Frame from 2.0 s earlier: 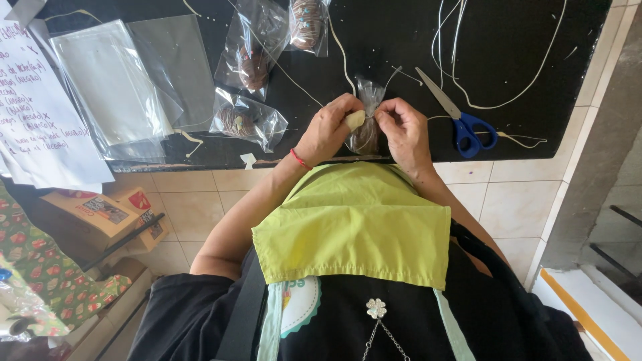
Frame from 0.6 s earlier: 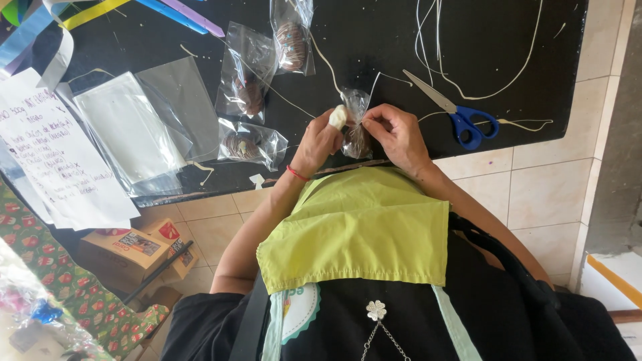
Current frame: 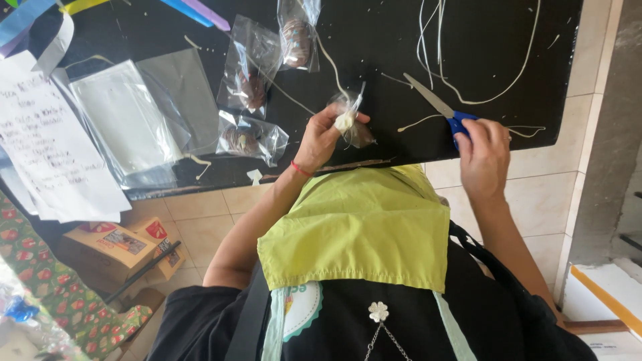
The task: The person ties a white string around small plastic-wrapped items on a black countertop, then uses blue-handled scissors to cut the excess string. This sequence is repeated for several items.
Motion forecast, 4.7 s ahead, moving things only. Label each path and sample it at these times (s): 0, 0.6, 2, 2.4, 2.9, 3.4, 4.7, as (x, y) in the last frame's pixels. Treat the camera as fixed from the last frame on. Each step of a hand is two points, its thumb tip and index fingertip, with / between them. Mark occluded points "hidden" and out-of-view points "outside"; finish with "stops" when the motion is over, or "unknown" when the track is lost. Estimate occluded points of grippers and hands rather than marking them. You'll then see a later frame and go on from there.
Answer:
bagged plain chocolate egg: (355, 124) (345, 131) (364, 110) (378, 97) (388, 100) (371, 93) (388, 23)
blue-handled scissors: (453, 116) (442, 136) (438, 165) (438, 177) (433, 160) (459, 171) (513, 76)
white string: (355, 103) (373, 102) (381, 80) (397, 66) (410, 78) (399, 59) hidden
left hand: (357, 120)/(362, 117) (353, 116)/(352, 115) (368, 92)/(373, 91) (385, 80)/(385, 82) (401, 92)/(399, 85) (390, 78)/(387, 77) outside
right hand: (456, 135)/(465, 123) (431, 181)/(432, 133) (439, 217)/(416, 164) (449, 222)/(420, 183) (435, 206)/(420, 165) (461, 213)/(448, 175) (493, 98)/(531, 78)

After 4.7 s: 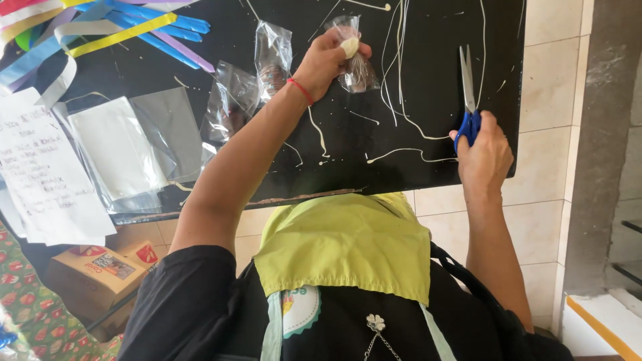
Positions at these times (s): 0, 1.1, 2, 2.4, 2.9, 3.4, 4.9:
bagged white-drizzled chocolate egg: (272, 68) (272, 68) (278, 76) (284, 84) (285, 104) (284, 123) (309, 142)
blue-handled scissors: (470, 112) (456, 97) stops
white string: (387, 70) (389, 54) (272, 68) (340, 319) stops
looped white string: hidden (396, 44) (344, 175) stops
left hand: (355, 43)/(358, 38) (290, 69)/(297, 65) (249, 72)/(262, 63) (273, 71)/(275, 77) (239, 113)/(272, 99) (250, 133)/(275, 124) (282, 145)/(304, 132)
right hand: (454, 131)/(485, 114) (393, 102)/(400, 111) (286, 120)/(286, 106) (282, 77)/(277, 68) (300, 87)/(293, 91) (283, 129)/(284, 118) (328, 155)/(342, 132)

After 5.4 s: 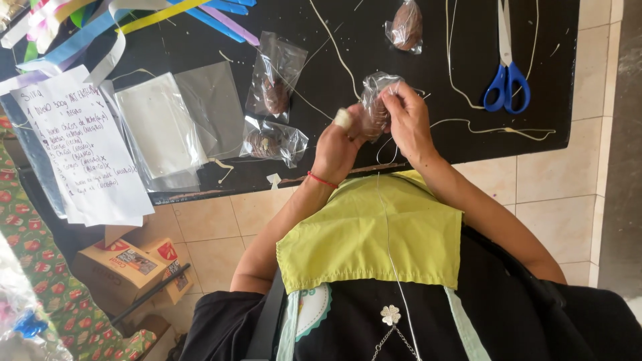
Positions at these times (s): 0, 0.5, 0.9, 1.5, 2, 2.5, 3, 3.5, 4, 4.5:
bagged white-drizzled chocolate egg: (375, 110) (379, 107) (371, 111) (358, 120) (363, 122) (367, 127) (359, 123) (364, 114) (381, 141) (424, 133)
white string: (398, 284) (398, 284) (398, 284) (398, 284) (398, 284) (398, 284) (398, 284) (441, 287) (423, 201) (405, 116)
left hand: (342, 108)/(361, 100) (376, 119)/(371, 111) (361, 121)/(354, 108) (351, 119)/(350, 115) (351, 121)/(354, 109) (355, 118)/(360, 115) (351, 109)/(353, 108) (364, 117)/(367, 114) (381, 143)/(389, 156) (410, 142)/(416, 133)
right hand: (384, 90)/(378, 95) (387, 91)/(381, 96) (372, 97)/(370, 101) (354, 112)/(356, 110) (344, 110)/(349, 112) (345, 109)/(357, 104) (356, 94)/(354, 101) (438, 246)/(419, 255) (573, 105)/(545, 116) (410, 107)/(405, 112)

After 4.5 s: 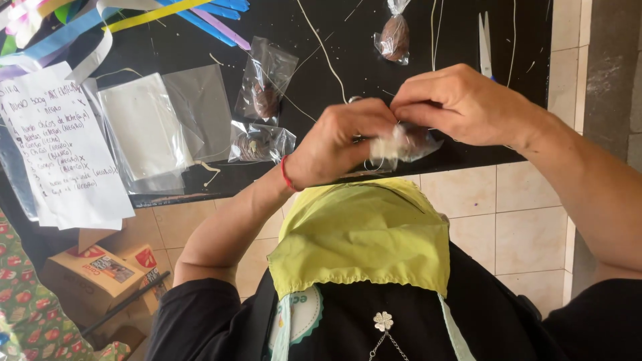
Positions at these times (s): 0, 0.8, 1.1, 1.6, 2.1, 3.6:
bagged white-drizzled chocolate egg: (411, 140) (355, 95) (351, 103) (354, 144) (338, 144) (333, 105)
white string: (393, 125) (355, 121) (348, 130) (367, 127) (333, 140) (349, 125)
left hand: (398, 148)/(404, 141) (340, 106)/(339, 100) (341, 114)/(339, 111) (353, 152)/(351, 152) (334, 146)/(332, 149) (327, 128)/(324, 122)
right hand: (398, 116)/(393, 120) (359, 130)/(341, 134) (356, 122)/(351, 125) (347, 122)/(354, 132) (320, 121)/(327, 125) (344, 106)/(342, 108)

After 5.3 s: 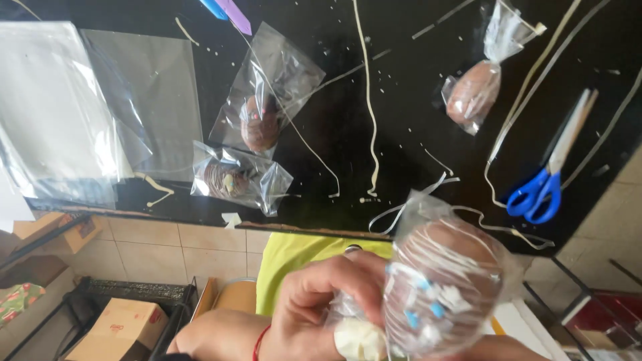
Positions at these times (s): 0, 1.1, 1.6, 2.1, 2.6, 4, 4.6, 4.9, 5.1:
bagged white-drizzled chocolate egg: (443, 281) (397, 182) (390, 179) (376, 173) (363, 158) (364, 188) (362, 181) (364, 184) (358, 184)
white string: hidden (391, 223) (389, 218) (357, 234) (358, 199) (369, 195) (365, 206) (367, 207) (359, 210)
left hand: (370, 341)/(377, 317) (360, 196)/(368, 199) (364, 191)/(370, 192) (345, 193)/(362, 193) (351, 193)/(355, 198) (359, 204)/(366, 205) (362, 214)/(374, 207) (361, 212)/(359, 214) (356, 211)/(361, 216)
right hand: outside (397, 218)/(404, 222) (391, 207)/(397, 217) (382, 209)/(387, 216) (359, 190)/(356, 205) (381, 210)/(382, 227) (367, 201)/(363, 202) (361, 205)/(380, 183) (363, 205)/(371, 199)

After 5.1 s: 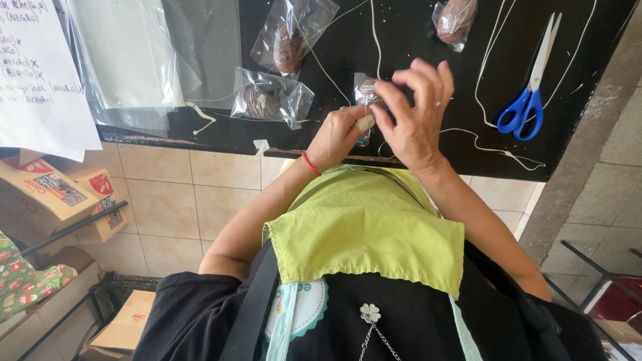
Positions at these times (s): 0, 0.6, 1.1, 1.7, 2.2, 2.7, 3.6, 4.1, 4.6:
bagged white-drizzled chocolate egg: (368, 95) (371, 94) (372, 96) (370, 95) (375, 91) (365, 125) stops
white string: (369, 110) (380, 103) (366, 102) (379, 125) (378, 121) (382, 129) (354, 149) (367, 147) (370, 149)
left hand: (367, 121)/(371, 126) (372, 113)/(377, 117) (370, 125)/(383, 120) (378, 135)/(382, 120) (373, 133)/(369, 131) (359, 120)/(346, 133) (349, 139)/(342, 149) (342, 138)/(333, 157) (355, 139)/(345, 149)
right hand: (373, 97)/(379, 85) (377, 116)/(378, 116) (378, 114)/(377, 116) (388, 120)/(383, 121) (387, 124)/(382, 118) (408, 117)/(407, 130) (357, 154)/(356, 156) (408, 152)/(402, 167) (413, 128)/(411, 142)

